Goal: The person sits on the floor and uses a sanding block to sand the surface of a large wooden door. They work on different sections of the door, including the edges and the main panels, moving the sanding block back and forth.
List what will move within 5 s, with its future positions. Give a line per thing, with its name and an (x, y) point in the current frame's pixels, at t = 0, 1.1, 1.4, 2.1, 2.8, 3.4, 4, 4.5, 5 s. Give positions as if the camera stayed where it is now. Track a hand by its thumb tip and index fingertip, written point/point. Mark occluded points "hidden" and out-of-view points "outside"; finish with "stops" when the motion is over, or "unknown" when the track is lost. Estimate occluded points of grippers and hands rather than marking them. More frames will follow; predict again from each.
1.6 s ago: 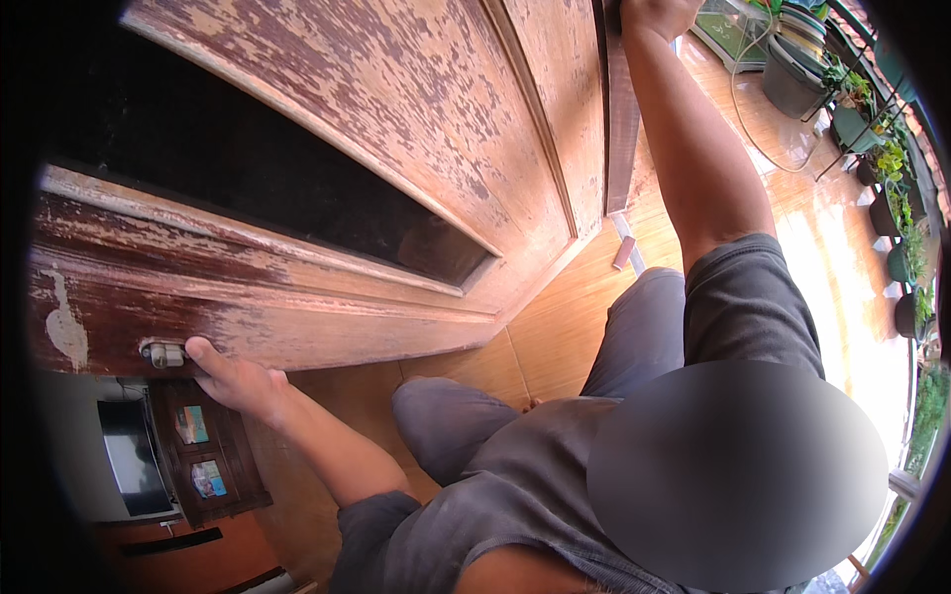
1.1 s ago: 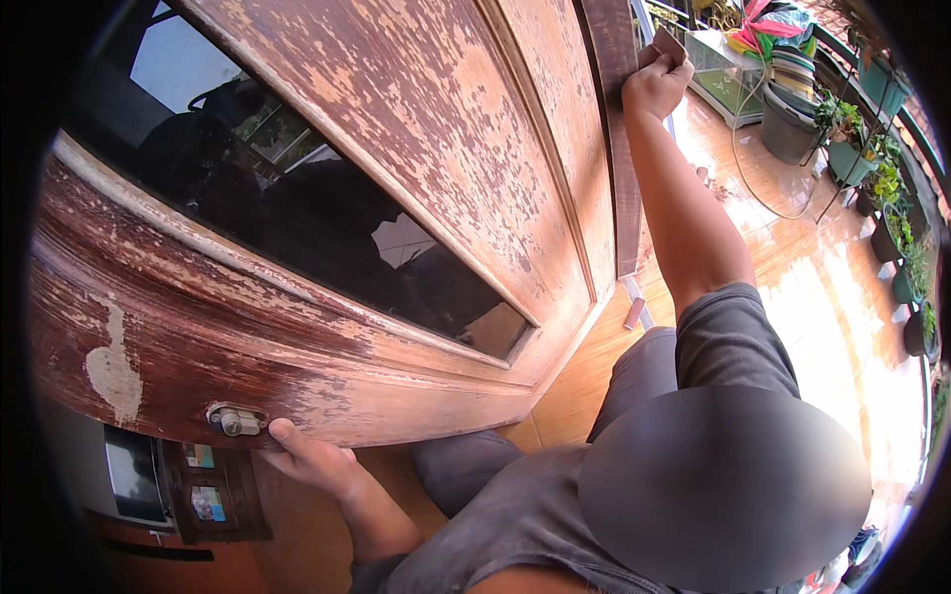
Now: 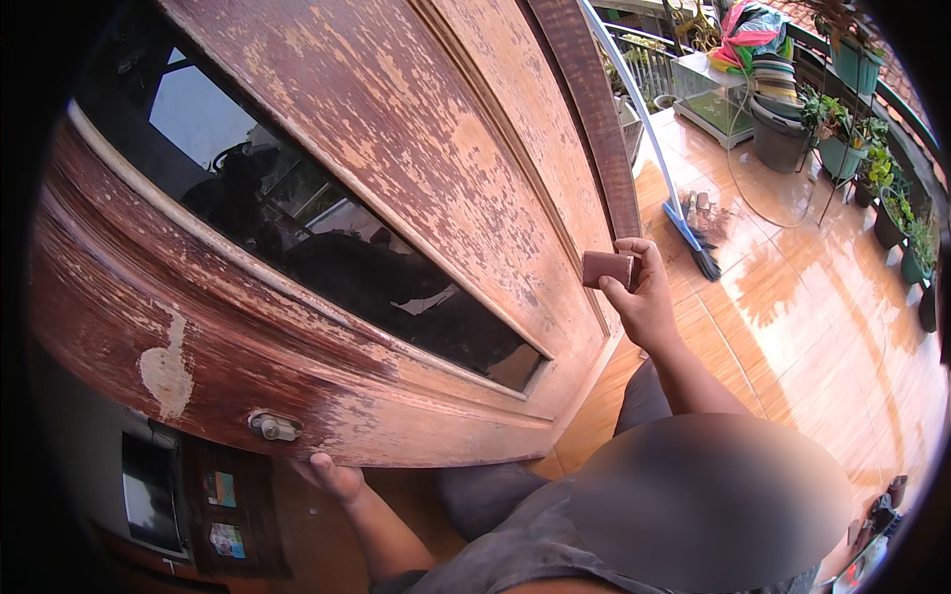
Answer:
brown sanding block: (608, 270) (548, 253) (525, 214) (522, 248) (435, 114) (510, 230) (493, 183) (516, 211) (492, 195)
wooden door with glass pane: (379, 223) (340, 211) (352, 213) hidden hidden hidden hidden hidden (343, 247)
left hand: (311, 461)/(281, 412) (362, 490)/(299, 437) (359, 490)/(304, 442) unknown
right hand: (605, 279)/(611, 252) (542, 262)/(537, 236) (524, 233)/(516, 213) (504, 249)/(489, 223) (472, 179)/(452, 149) (497, 238)/(479, 214) (492, 200)/(474, 170) (504, 224)/(487, 202) (483, 209)/(458, 189)

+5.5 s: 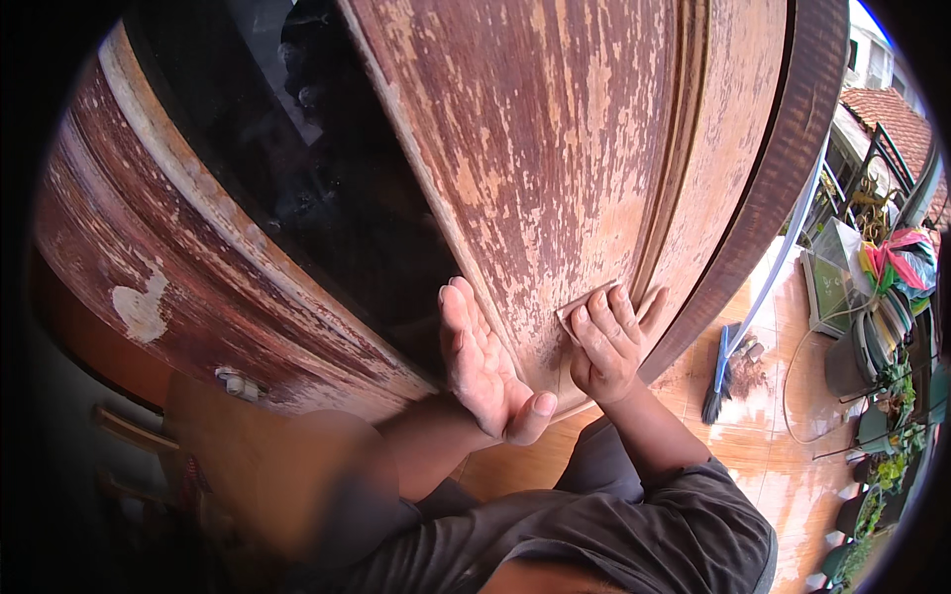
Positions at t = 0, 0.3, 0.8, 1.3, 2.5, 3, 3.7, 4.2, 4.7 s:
brown sanding block: (590, 312) (600, 57) (609, 43) (593, 33) (585, 111) outside (587, 291) (566, 315) (560, 323)
wooden door with glass pane: (431, 223) (435, 213) (451, 225) (435, 227) (419, 222) (415, 209) (409, 190) (440, 249) (454, 256)
left hand: (549, 397)/(452, 332) (564, 400)/(460, 323) (583, 412)/(490, 293) (587, 408)/(442, 192) (497, 478)/(381, 166) unknown
right hand: (570, 309)/(565, 297) (598, 152)/(581, 107) (602, 131)/(593, 79) (592, 131)/(583, 74) (578, 191)/(575, 146) (591, 103)/(583, 50) (572, 296)/(569, 268) (538, 321)/(540, 289) (533, 328)/(536, 298)

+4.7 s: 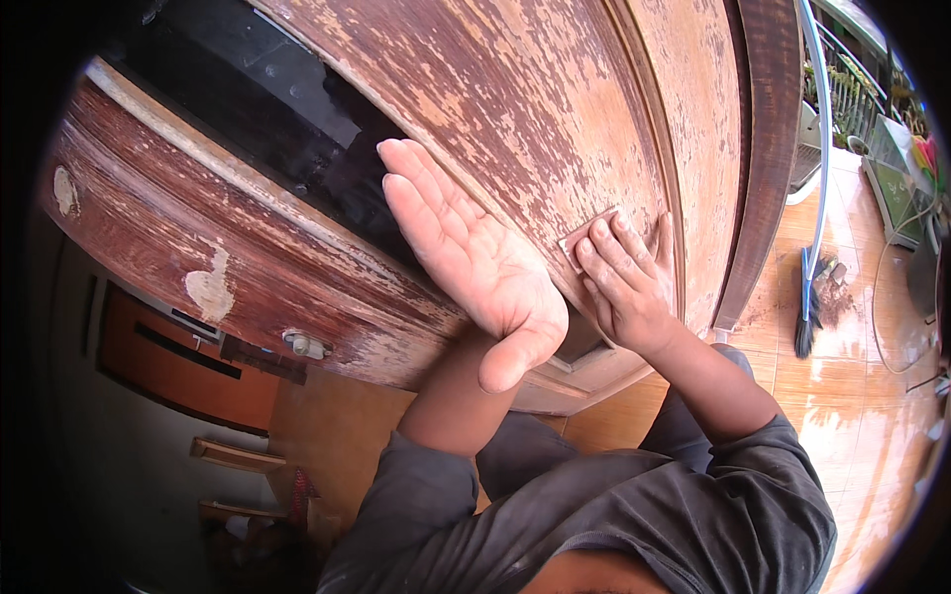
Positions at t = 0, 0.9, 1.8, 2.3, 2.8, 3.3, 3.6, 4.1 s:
brown sanding block: (591, 239) (558, 216) (542, 197) (544, 191) (527, 157) (501, 110) (537, 176) (542, 190)
wooden door with glass pane: (468, 193) (448, 188) (431, 185) (430, 183) (428, 180) (427, 178) (423, 174) (421, 172)
right hand: (569, 251)/(557, 216) (541, 246)/(519, 202) (514, 225)/(479, 170) (522, 233)/(493, 183) (529, 217)/(496, 171) (518, 194)/(483, 148) (528, 215)/(494, 169) (527, 228)/(495, 181)

